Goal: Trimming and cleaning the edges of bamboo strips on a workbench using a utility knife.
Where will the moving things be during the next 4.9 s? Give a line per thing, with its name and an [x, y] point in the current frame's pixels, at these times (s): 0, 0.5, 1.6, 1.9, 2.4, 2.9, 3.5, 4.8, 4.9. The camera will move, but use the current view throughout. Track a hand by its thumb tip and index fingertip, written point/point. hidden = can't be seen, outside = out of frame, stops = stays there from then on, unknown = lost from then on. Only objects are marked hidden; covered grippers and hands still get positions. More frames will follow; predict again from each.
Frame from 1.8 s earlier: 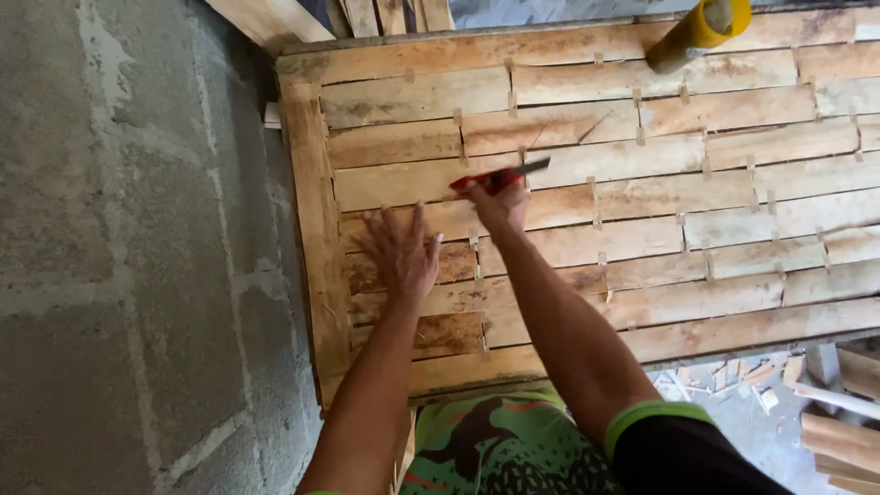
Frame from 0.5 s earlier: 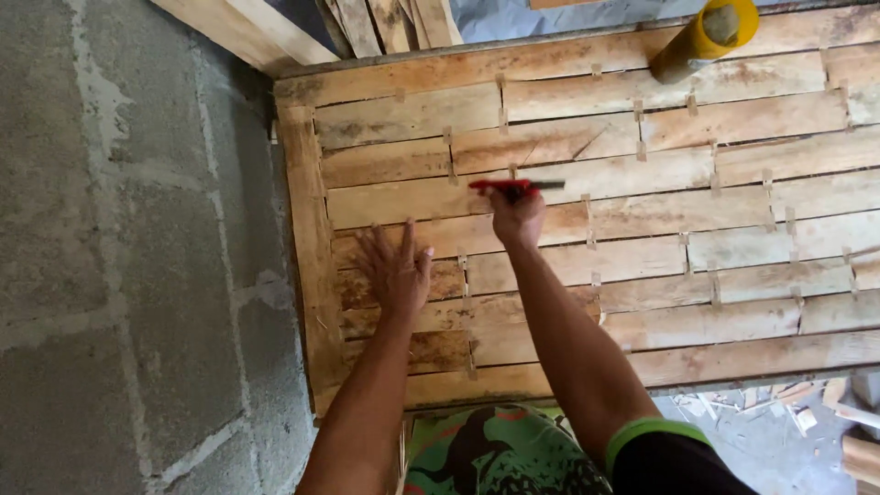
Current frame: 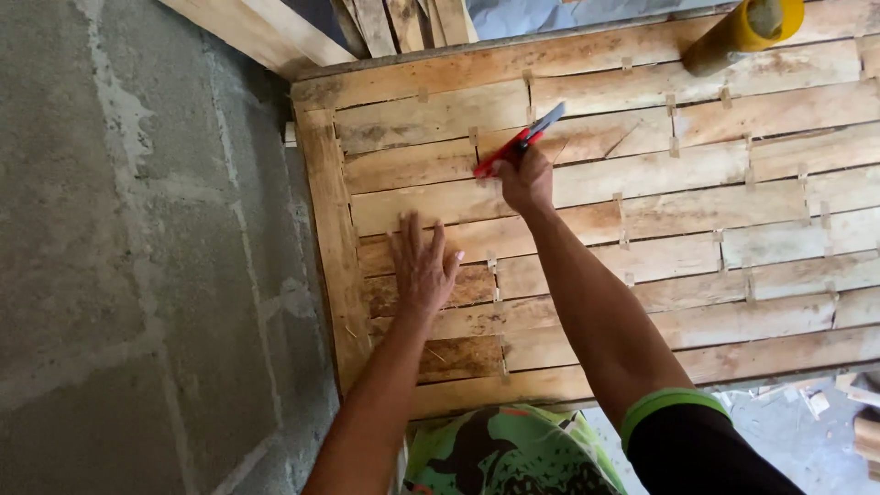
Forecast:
red utility knife: [518, 142] [517, 139] [531, 118] [523, 90] [515, 100] [514, 98] [518, 67] [459, 62] [457, 62]
left hand: [461, 254]/[437, 222] [466, 247]/[459, 184] [469, 223]/[461, 178] [468, 224]/[460, 179] [467, 225]/[460, 181] stops
right hand: [495, 165]/[505, 159] [499, 165]/[511, 151] [508, 139]/[512, 135] [497, 118]/[513, 109] [503, 126]/[508, 120] [499, 130]/[504, 120] [494, 94]/[499, 86] [447, 78]/[456, 66] [447, 85]/[456, 71]

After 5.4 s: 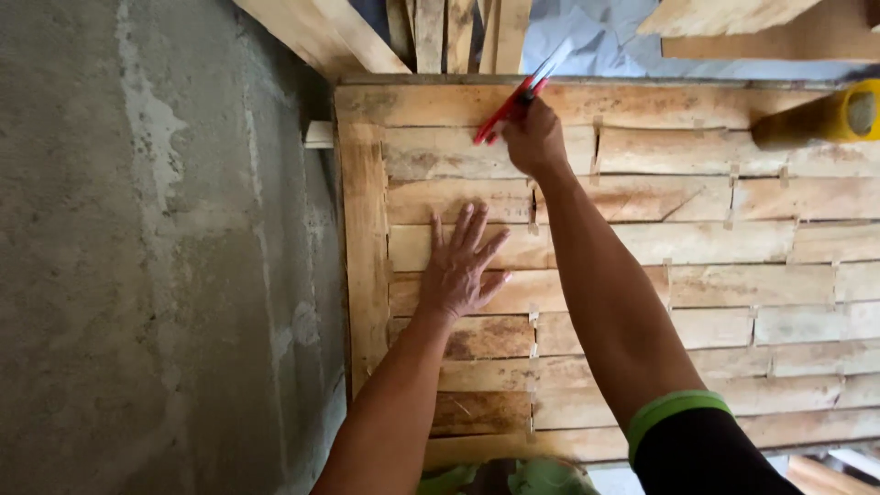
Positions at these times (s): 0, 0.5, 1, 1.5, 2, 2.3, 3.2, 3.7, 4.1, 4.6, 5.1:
red utility knife: [523, 94] [422, 116] [398, 105] [399, 65] [371, 45] [371, 105] [416, 172] [445, 216] [666, 249] [654, 223] [645, 217]
left hand: [509, 272]/[507, 223] [502, 273]/[495, 214] [501, 271]/[494, 211] [496, 266]/[490, 209] [490, 258]/[485, 208] [495, 261]/[485, 205] [483, 307]/[462, 264] [451, 337]/[415, 294] [461, 279]/[420, 238] [579, 295]/[585, 251] [581, 296]/[584, 251]
right hand: [508, 117]/[518, 100] [413, 144]/[419, 130] [400, 131]/[398, 115] [385, 89]/[401, 73] [346, 81]/[359, 67] [367, 129]/[368, 118] [406, 204]/[416, 187] [432, 243]/[439, 232] [626, 247]/[632, 245] [626, 237]/[643, 230] [622, 237]/[631, 228]

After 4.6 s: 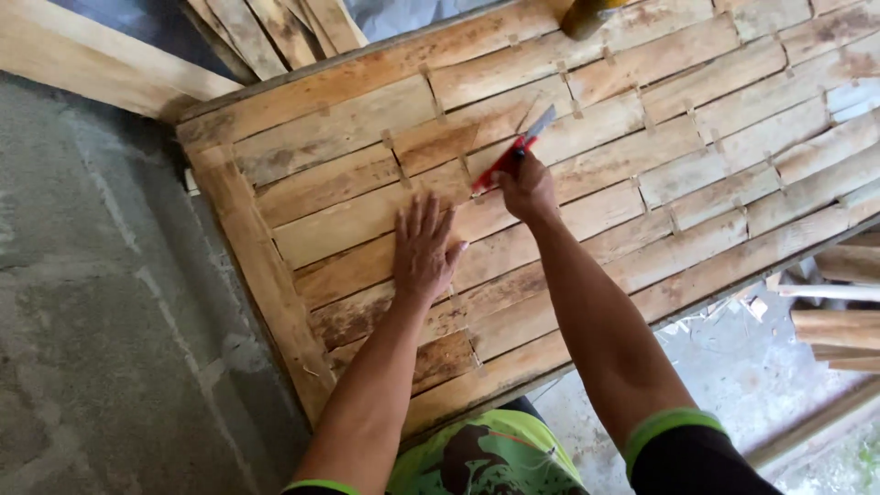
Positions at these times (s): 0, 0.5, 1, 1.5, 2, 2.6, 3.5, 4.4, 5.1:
red utility knife: [514, 151] [507, 149] [507, 146] [505, 152] [502, 124] [492, 117] [480, 76] [461, 63] [490, 46]
right hand: [496, 173]/[510, 162] [496, 176]/[502, 165] [498, 173]/[505, 158] [498, 183]/[502, 169] [489, 148]/[494, 138] [484, 145]/[488, 131] [465, 100]/[470, 90] [455, 95]/[458, 82] [466, 52]/[469, 43]

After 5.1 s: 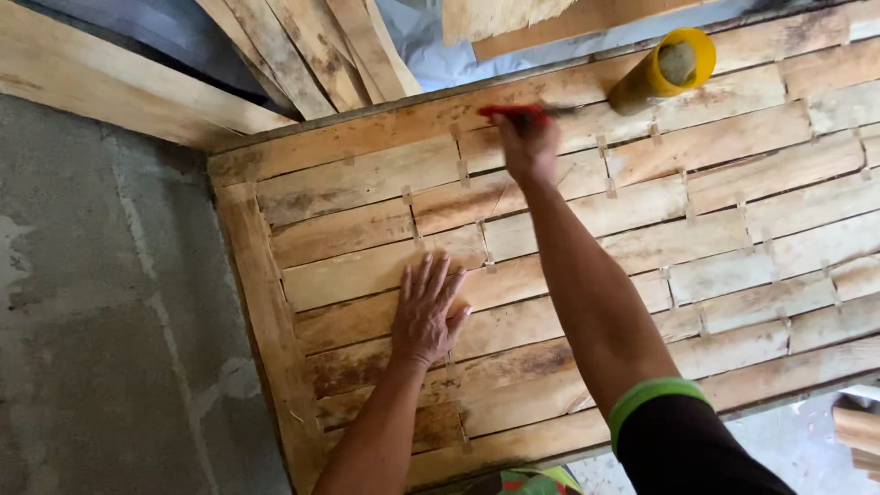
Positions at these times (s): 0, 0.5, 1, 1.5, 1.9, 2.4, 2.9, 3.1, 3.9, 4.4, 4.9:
red utility knife: [527, 113] [594, 115] [671, 160] [649, 137] [645, 139] [646, 140] [646, 147] [652, 142] [657, 168] [665, 161] [668, 169]
right hand: [502, 116]/[505, 108] [565, 110]/[572, 108] [637, 150]/[638, 153] [616, 141]/[627, 142] [618, 140]/[624, 143] [618, 146]/[624, 150] [617, 155]/[621, 155] [617, 157]/[622, 158] [624, 180]/[635, 181] [627, 181]/[632, 180] [631, 188]/[637, 187]

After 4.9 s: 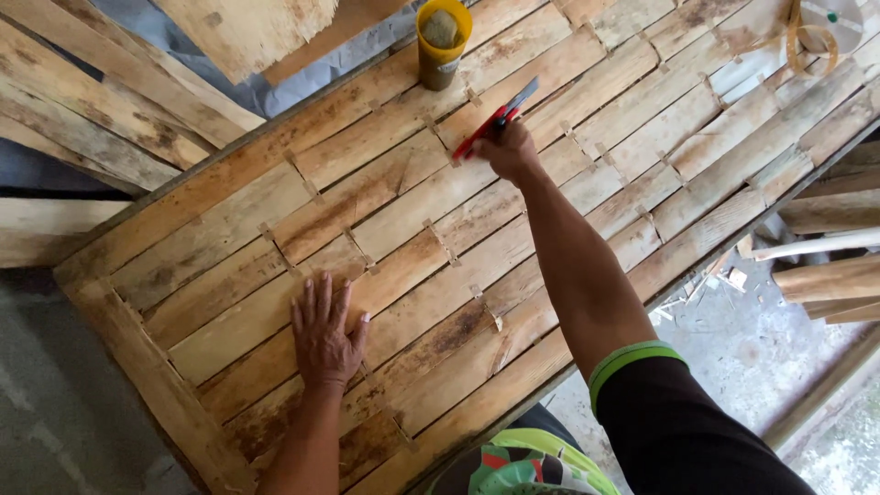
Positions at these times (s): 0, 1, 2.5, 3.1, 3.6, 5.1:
red utility knife: [496, 120] [496, 128] [479, 219] [479, 224] [482, 226] [506, 249]
left hand: [365, 311]/[343, 276] [363, 310]/[342, 274] [360, 314]/[339, 279] [361, 312]/[338, 277] [361, 311]/[338, 276] [371, 319]/[365, 292]
right hand: [475, 149]/[480, 146] [474, 153]/[480, 154] [465, 247]/[470, 238] [464, 248]/[471, 242] [466, 249]/[470, 243] [482, 275]/[484, 272]

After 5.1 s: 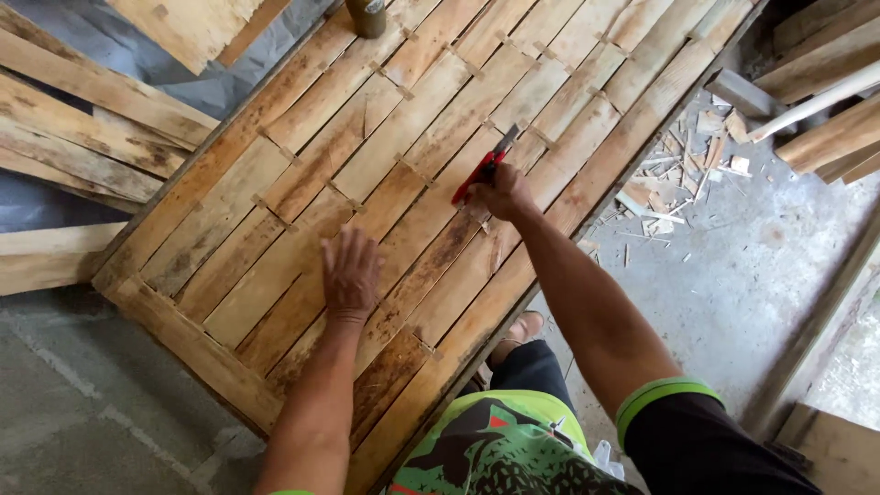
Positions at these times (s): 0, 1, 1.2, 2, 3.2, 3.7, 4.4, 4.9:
red utility knife: [487, 165] [523, 190] [524, 194] [539, 201] [573, 215] [552, 205] [592, 107] [593, 100]
left hand: [377, 257]/[367, 236] [491, 273]/[476, 235] [492, 271]/[477, 234] [489, 269]/[475, 234] [503, 348]/[494, 303] [501, 347]/[495, 304] [420, 287]/[375, 283] [429, 284]/[387, 278]
right hand: [471, 196]/[473, 193] [505, 217]/[512, 213] [507, 217]/[507, 217] [514, 225]/[516, 222] [546, 226]/[552, 224] [532, 217]/[533, 214] [566, 119]/[562, 120] [568, 118]/[575, 116]

